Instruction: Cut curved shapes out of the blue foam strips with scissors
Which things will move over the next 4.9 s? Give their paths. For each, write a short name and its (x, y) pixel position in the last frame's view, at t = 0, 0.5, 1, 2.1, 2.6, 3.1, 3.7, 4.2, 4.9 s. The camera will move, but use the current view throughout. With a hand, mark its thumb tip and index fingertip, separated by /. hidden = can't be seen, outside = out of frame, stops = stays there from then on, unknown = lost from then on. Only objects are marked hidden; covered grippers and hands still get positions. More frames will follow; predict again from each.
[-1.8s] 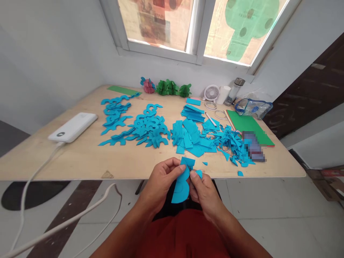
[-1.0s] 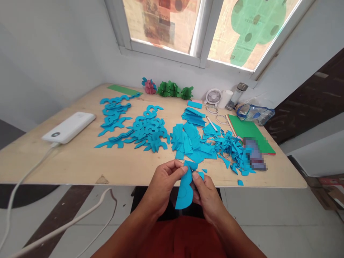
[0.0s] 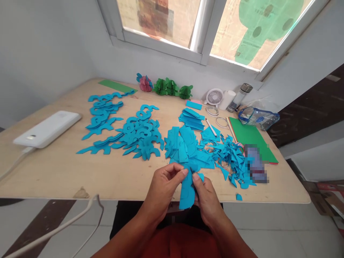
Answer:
curved blue foam piece: (188, 188) (185, 173) (179, 166) (163, 182) (163, 192) (165, 195) (164, 196) (164, 191) (171, 177)
small black snip scissors: hidden hidden hidden hidden (177, 178) (180, 179) (179, 180) (179, 177) (189, 175)
left hand: (190, 170)/(186, 178) (188, 156)/(184, 164) (181, 149)/(178, 156) (171, 162)/(167, 167) (174, 172)/(169, 178) (177, 174)/(172, 179) (178, 174)/(173, 178) (177, 172)/(173, 176) (178, 162)/(174, 166)
right hand: (194, 174)/(191, 187) (191, 161)/(192, 176) (185, 155)/(187, 170) (172, 165)/(180, 185) (175, 171)/(180, 191) (179, 173)/(182, 192) (178, 174)/(183, 194) (177, 171)/(184, 193) (189, 161)/(183, 172)

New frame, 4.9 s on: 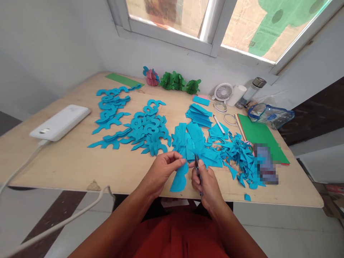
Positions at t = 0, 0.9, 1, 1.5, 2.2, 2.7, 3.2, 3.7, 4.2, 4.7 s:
curved blue foam piece: (181, 176) (180, 161) (180, 161) (178, 154) stops
small black snip scissors: (199, 173) (201, 169) (201, 168) (191, 178) stops
left hand: (188, 160)/(184, 164) (183, 161)/(179, 164) (184, 162)/(180, 165) (183, 156)/(180, 154) (184, 157)/(181, 156) (185, 157)/(183, 154) (184, 157)/(184, 156) (186, 158)/(185, 157) (185, 158)/(185, 156) (188, 162)/(183, 171)
right hand: (199, 160)/(192, 170) (192, 162)/(193, 165) (194, 160)/(193, 163) (192, 165)/(182, 177) (192, 163)/(183, 174) (192, 164)/(184, 175) (192, 164)/(184, 176) (192, 166)/(185, 179) stops

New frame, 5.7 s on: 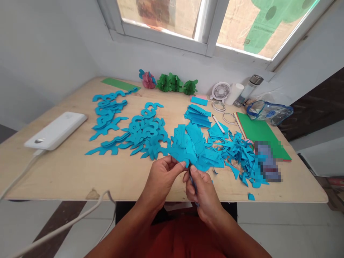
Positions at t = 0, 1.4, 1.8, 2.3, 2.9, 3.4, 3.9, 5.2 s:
left hand: (187, 162)/(181, 170) (183, 157)/(177, 165) (184, 160)/(176, 167) (185, 164)/(178, 170) (184, 163)/(177, 169) (182, 164)/(173, 170) (183, 164)/(177, 171) (183, 166)/(179, 173)
right hand: (191, 165)/(186, 181) (191, 166)/(183, 182) (190, 166)/(183, 183) (190, 166)/(183, 184) (189, 165)/(182, 183) (188, 168)/(182, 186) stops

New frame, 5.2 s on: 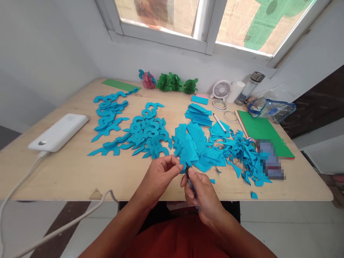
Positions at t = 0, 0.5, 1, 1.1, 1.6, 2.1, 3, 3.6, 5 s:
curved blue foam piece: (185, 153) (187, 154) (188, 155) (187, 155) (189, 156) (190, 157) (191, 156) (191, 157) (191, 159)

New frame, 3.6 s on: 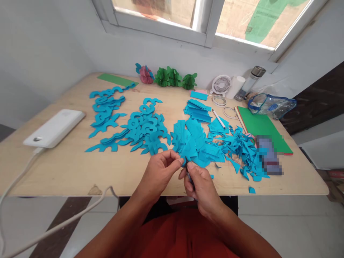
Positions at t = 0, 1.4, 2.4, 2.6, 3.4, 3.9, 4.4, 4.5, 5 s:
curved blue foam piece: (189, 153) (190, 155) (190, 159) (190, 160) (191, 159) (190, 159) (182, 156) (180, 155) (203, 159)
small black snip scissors: (190, 178) (189, 181) (189, 184) (189, 184) (189, 182) (189, 182) (189, 181) (195, 169) (215, 163)
left hand: (185, 160)/(181, 166) (186, 162)/(182, 170) (185, 164)/(181, 174) (185, 164)/(182, 173) (186, 163)/(181, 171) (185, 163)/(181, 172) (179, 163)/(178, 165) (179, 164)/(178, 166) (188, 150)/(187, 147)
right hand: (188, 162)/(181, 178) (188, 165)/(181, 181) (187, 168)/(181, 186) (187, 168)/(181, 185) (186, 165)/(181, 182) (186, 165)/(181, 182) (185, 164)/(181, 175) (188, 163)/(185, 169) (205, 157)/(206, 165)

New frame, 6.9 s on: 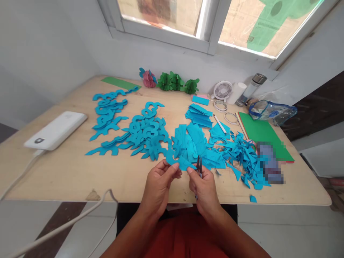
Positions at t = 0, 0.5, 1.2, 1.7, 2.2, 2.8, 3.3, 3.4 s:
small black snip scissors: (199, 171) (197, 171) (197, 172) (192, 185) (187, 188) stops
left hand: (181, 165)/(178, 166) (183, 175)/(180, 177) (183, 174)/(179, 178) (175, 170)/(172, 175) (178, 172)/(173, 177) (179, 172)/(175, 177) (180, 174)/(175, 178) (179, 174)/(175, 179)
right hand: (188, 167)/(190, 170) (184, 170)/(186, 174) (187, 169)/(188, 174) (190, 173)/(182, 182) (186, 174)/(179, 189) stops

